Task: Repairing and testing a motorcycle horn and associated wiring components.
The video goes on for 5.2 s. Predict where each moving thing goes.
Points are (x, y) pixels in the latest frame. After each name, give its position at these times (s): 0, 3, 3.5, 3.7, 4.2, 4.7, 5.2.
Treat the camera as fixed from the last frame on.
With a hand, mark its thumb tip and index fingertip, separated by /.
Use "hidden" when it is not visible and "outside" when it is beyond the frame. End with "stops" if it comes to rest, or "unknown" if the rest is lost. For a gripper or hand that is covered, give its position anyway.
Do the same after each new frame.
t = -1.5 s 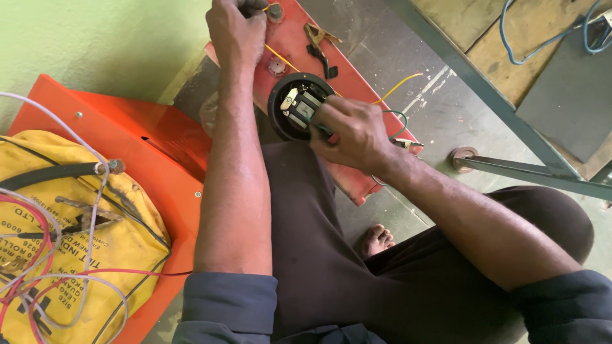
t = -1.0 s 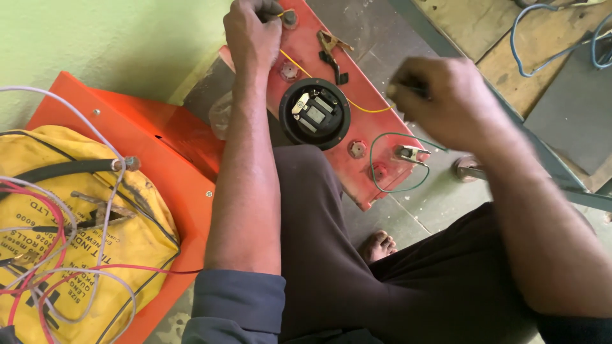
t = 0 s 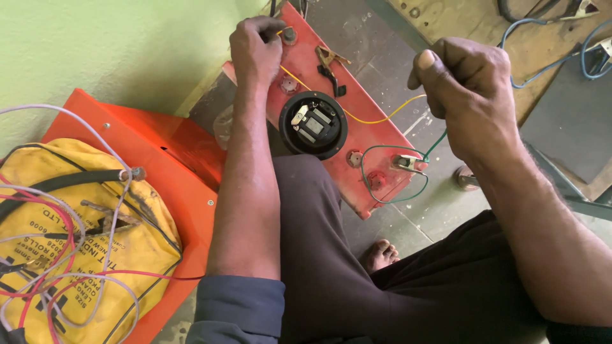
green test wire: (435, 144) hidden hidden hidden (359, 173) (396, 108) (340, 159)
yellow test wire: (354, 118) (364, 116) (366, 115) (364, 115) (356, 113) (357, 113) (299, 74)

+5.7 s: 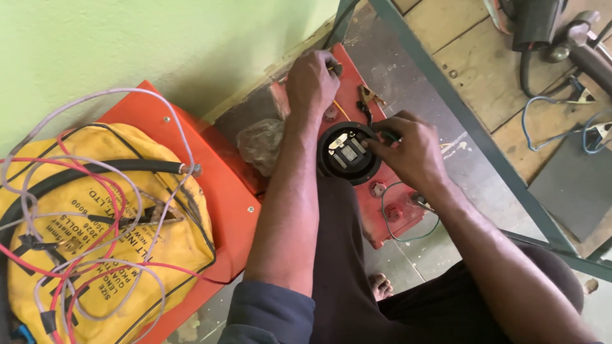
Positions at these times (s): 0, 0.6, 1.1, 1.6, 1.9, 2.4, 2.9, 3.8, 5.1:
round black motorcycle horn housing: (349, 153) (360, 164) (352, 171) (350, 170) (355, 170) (352, 168) (356, 165) (356, 157) (356, 157)
green test wire: (386, 196) (388, 207) (401, 186) (392, 191) (386, 212) (378, 213) (403, 161) (416, 125) (401, 230)
yellow test wire: (341, 111) (355, 118) (353, 126) (355, 129) (361, 125) (353, 121) (359, 121) (357, 115) (364, 114)
right hand: (370, 139)/(377, 125) (386, 168)/(396, 161) (377, 183)/(388, 187) (376, 186)/(381, 170) (384, 176)/(384, 170) (382, 171)/(384, 168) (389, 162)/(393, 147) (430, 129)/(432, 112) (374, 141)/(373, 138)

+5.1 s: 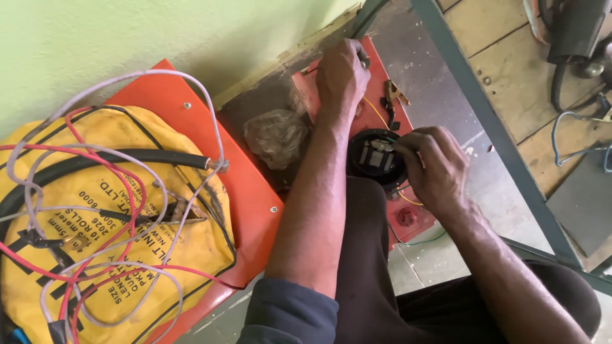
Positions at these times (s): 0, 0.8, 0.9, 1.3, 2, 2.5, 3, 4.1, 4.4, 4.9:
green test wire: (421, 242) (388, 171) (384, 172) (380, 162) (410, 238) (412, 237) (418, 239) (420, 238) (450, 145) (413, 155)
yellow test wire: (377, 113) (390, 119) (389, 118) (388, 118) (388, 115) (391, 116) (395, 114) stops
left hand: (362, 61)/(363, 56) (369, 54)/(367, 52) (369, 53)/(367, 51) (369, 56)/(368, 54) (368, 54)/(366, 51) (371, 55)/(368, 53) stops
right hand: (400, 145)/(402, 143) (391, 180)/(400, 178) (388, 181)/(396, 179) (385, 171)/(389, 166) (385, 163)/(385, 156) (386, 162)/(387, 155) (396, 158)/(392, 151) (406, 152)/(400, 143) (452, 148)/(455, 148) (418, 160)/(421, 157)

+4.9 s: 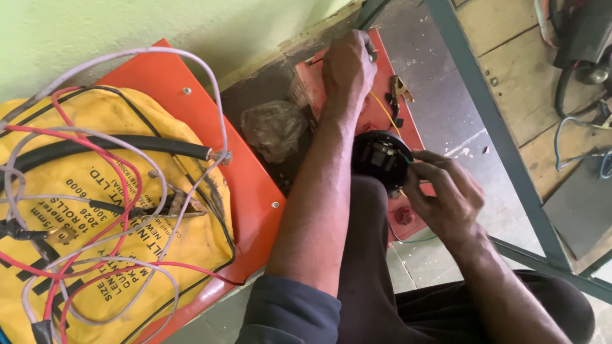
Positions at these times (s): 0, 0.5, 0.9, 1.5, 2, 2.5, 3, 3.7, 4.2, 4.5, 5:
round black motorcycle horn housing: (382, 160) (399, 141) (394, 135) (386, 143) (376, 150) (378, 153) (381, 148) (369, 149) (439, 225) (452, 247) (463, 253)
green test wire: (408, 161) (417, 134) (410, 222) (442, 132) (408, 134) (419, 140) (435, 134) (403, 254) (490, 263) (516, 274) (516, 275)
yellow test wire: (387, 113) (407, 96) (404, 91) (387, 100) (371, 104) (379, 110) (374, 103) (368, 97) (476, 142) (511, 285) (527, 300)
left hand: (371, 50)/(370, 48) (367, 45)/(361, 40) (365, 50)/(356, 44) (372, 48)/(360, 40) (366, 49)/(363, 49) (371, 51)/(368, 51) (373, 51)/(371, 50) (372, 37)/(378, 26) (451, 174)/(441, 159) (450, 198)/(464, 189) (488, 221)/(476, 187)
right hand: (412, 165)/(417, 163) (422, 141)/(424, 141) (417, 134)/(421, 134) (442, 136)/(445, 139) (417, 137)/(420, 132) (427, 145)/(431, 139) (443, 140)/(445, 138) (394, 156)/(399, 158) (476, 207)/(470, 221) (494, 204)/(485, 224) (491, 211)/(483, 234)

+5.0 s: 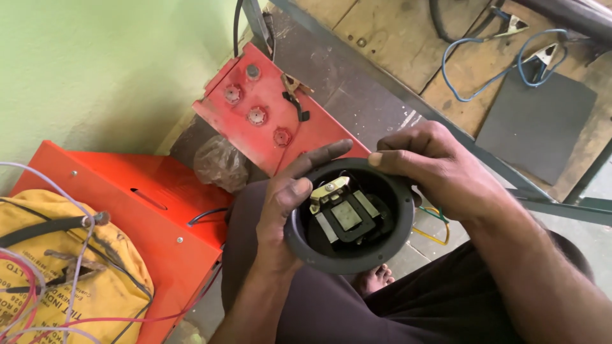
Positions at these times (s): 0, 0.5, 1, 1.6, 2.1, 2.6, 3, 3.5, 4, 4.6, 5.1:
round black motorcycle horn housing: (349, 216) (351, 215) (345, 223) (372, 228) (374, 235) (371, 234) (364, 235) (360, 231) (359, 231) stops
green test wire: (433, 213) (429, 210) (399, 114) (381, 126) (383, 131) (383, 132) (380, 133) (379, 134) (378, 135) stops
yellow test wire: (435, 238) (433, 237) (443, 252) (300, 172) (313, 174) (312, 173) (310, 170) stops
left hand: (300, 185)/(343, 146) (294, 185)/(340, 149) (289, 182)/(341, 154) (280, 305)/(312, 123) (359, 321)/(313, 136) (342, 308)/(313, 134) (332, 310)/(312, 128) (319, 305)/(315, 133) (315, 305)/(318, 133) (314, 305)/(315, 136) (310, 301)/(313, 136)
right hand: (374, 160)/(387, 185) (373, 156)/(384, 180) (422, 100)/(413, 126) (401, 127)/(394, 151) (406, 132)/(397, 159) (408, 136)/(397, 161) (402, 140)/(393, 159) (398, 142)/(390, 161) (396, 142)/(389, 163) stops

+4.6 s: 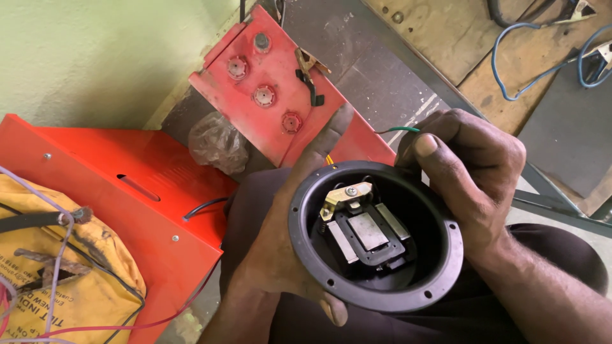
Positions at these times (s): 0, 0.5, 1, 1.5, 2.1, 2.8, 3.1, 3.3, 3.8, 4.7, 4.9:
round black motorcycle horn housing: (376, 236) (374, 237) (376, 238) (379, 242) (375, 241) (359, 234) (357, 228) (358, 227) (360, 223) (357, 217) (357, 217)
green test wire: (405, 129) (403, 129) (407, 127) (411, 127) (410, 127) (400, 127) (395, 125) (396, 126) (393, 126) stops
yellow test wire: (330, 160) (327, 160) (331, 162) (337, 164) (337, 161) (446, 270) (441, 266) (440, 267) (433, 264) (429, 259) (429, 259)
left hand: (332, 328)/(332, 121) (330, 325)/(329, 122) (349, 327)/(331, 120) (363, 324)/(344, 125) (359, 311)/(346, 126) (326, 306)/(345, 123) (321, 293)/(345, 123) (324, 283)/(343, 126) (329, 283)/(338, 122) (337, 278)/(338, 121) (328, 270)/(337, 122)
right hand: (427, 141)/(413, 163) (426, 139)/(411, 162) (427, 138)/(412, 159) (433, 139)/(417, 158) (432, 139)/(416, 154) (418, 138)/(405, 159) (413, 136)/(400, 154) (413, 135)/(401, 149) (408, 134)/(399, 152) (403, 132)/(395, 148) (403, 131)/(395, 147)

